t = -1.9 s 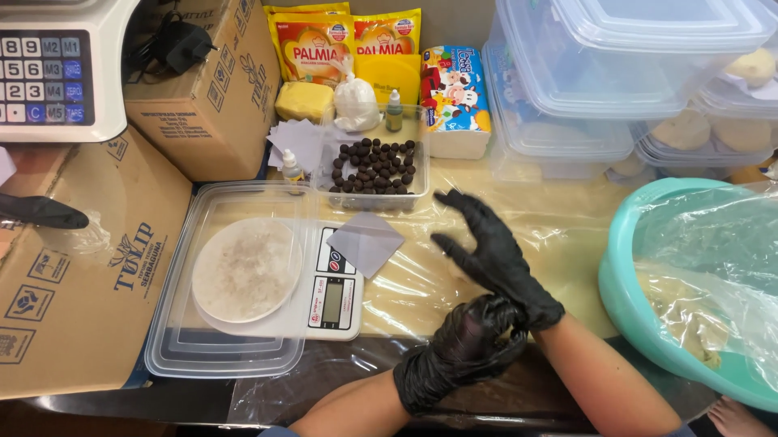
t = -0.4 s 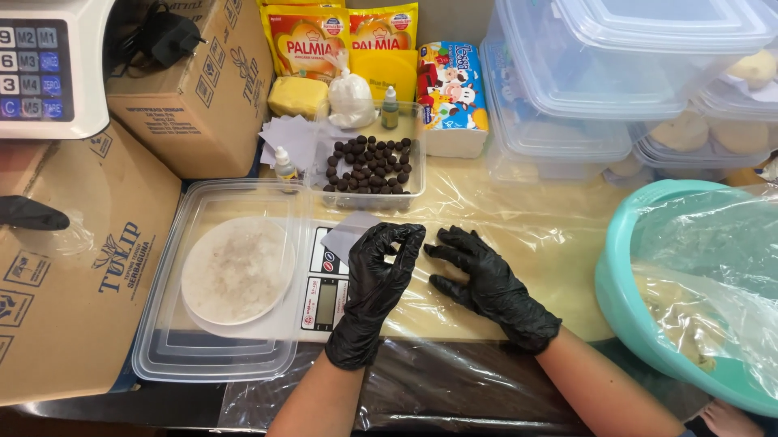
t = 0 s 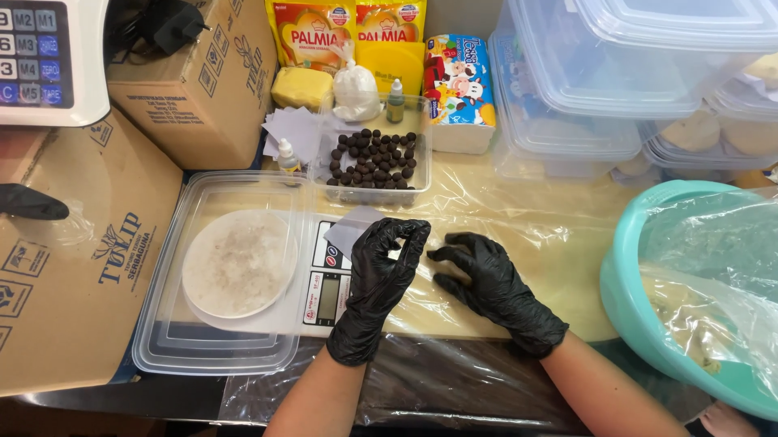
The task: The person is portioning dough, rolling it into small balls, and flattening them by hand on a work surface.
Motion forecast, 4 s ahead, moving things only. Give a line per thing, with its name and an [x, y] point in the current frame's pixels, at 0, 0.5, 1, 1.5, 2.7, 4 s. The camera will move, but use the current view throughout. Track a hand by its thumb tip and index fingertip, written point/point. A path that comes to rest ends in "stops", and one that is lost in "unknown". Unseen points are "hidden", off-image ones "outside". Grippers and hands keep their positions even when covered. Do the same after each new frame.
right hand: [434, 272]/[433, 257] [436, 269]/[440, 240] [434, 276]/[436, 267] [438, 279]/[441, 274] stops

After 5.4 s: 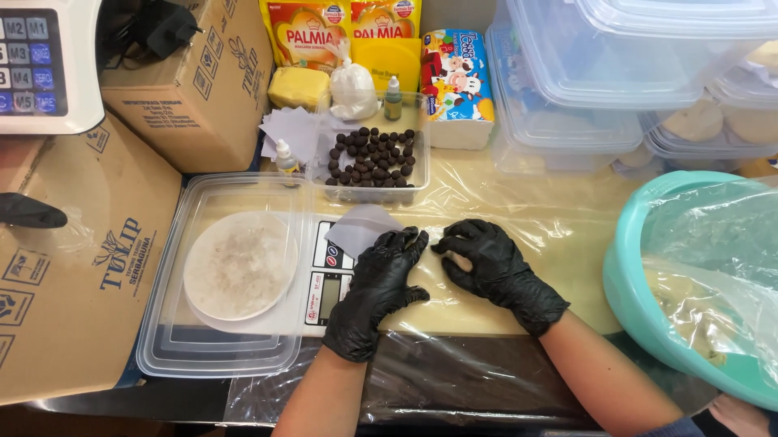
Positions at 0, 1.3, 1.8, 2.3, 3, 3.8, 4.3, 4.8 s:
right hand: [441, 260]/[441, 258] [456, 287]/[444, 243] [451, 282]/[445, 255] [442, 276]/[443, 250] [441, 268]/[443, 266] [436, 267]/[439, 250] [459, 280]/[443, 263] [475, 290]/[438, 263]

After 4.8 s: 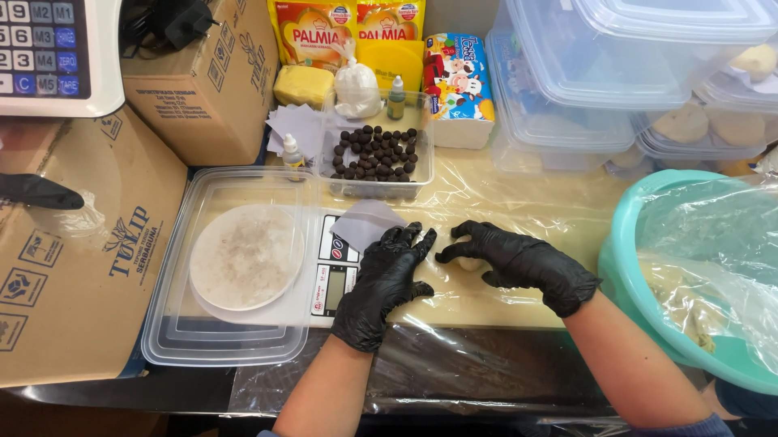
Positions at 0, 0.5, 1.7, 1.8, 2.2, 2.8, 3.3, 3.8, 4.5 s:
small beige dough ball: [472, 260] [466, 254] [454, 253] [454, 251] [457, 260] [464, 252] [459, 258] [462, 257] [459, 265]
right hand: [477, 282]/[442, 256] [462, 280]/[449, 226] [438, 260]/[447, 250] [439, 259]/[445, 247] [441, 260]/[441, 248] [441, 256]/[438, 237] [441, 259]/[440, 252] [447, 256]/[445, 250] [442, 262]/[440, 258]

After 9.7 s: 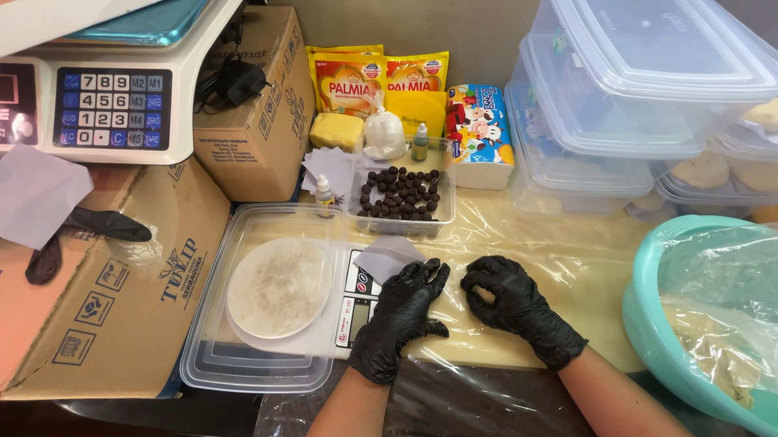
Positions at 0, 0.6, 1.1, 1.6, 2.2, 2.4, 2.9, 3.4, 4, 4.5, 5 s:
right hand: [470, 292]/[467, 290] [471, 291]/[469, 291] [467, 290]/[467, 291] [468, 290]/[469, 291] [468, 290]/[468, 290] [469, 297]/[468, 296] [467, 303]/[464, 296] [465, 302]/[462, 266] [469, 309]/[465, 268] [478, 296]/[465, 272] [480, 282]/[478, 271]

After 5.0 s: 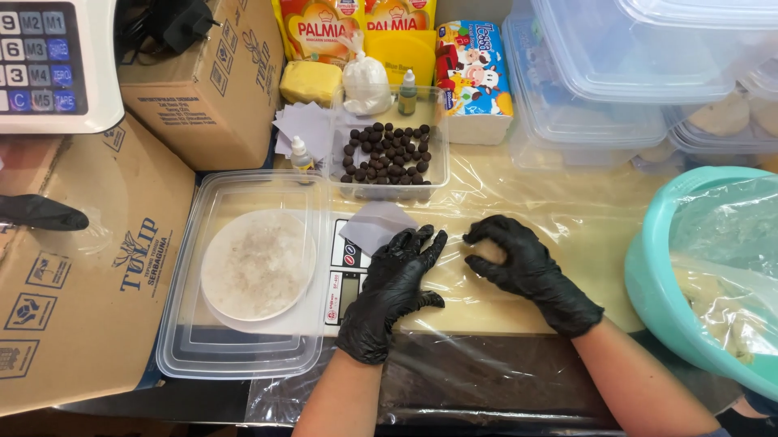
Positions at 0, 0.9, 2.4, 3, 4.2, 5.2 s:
right hand: [477, 249]/[475, 237] [477, 271]/[473, 228] [458, 260]/[465, 227] [469, 246]/[467, 232] [465, 249]/[463, 235] [460, 266]/[461, 241]

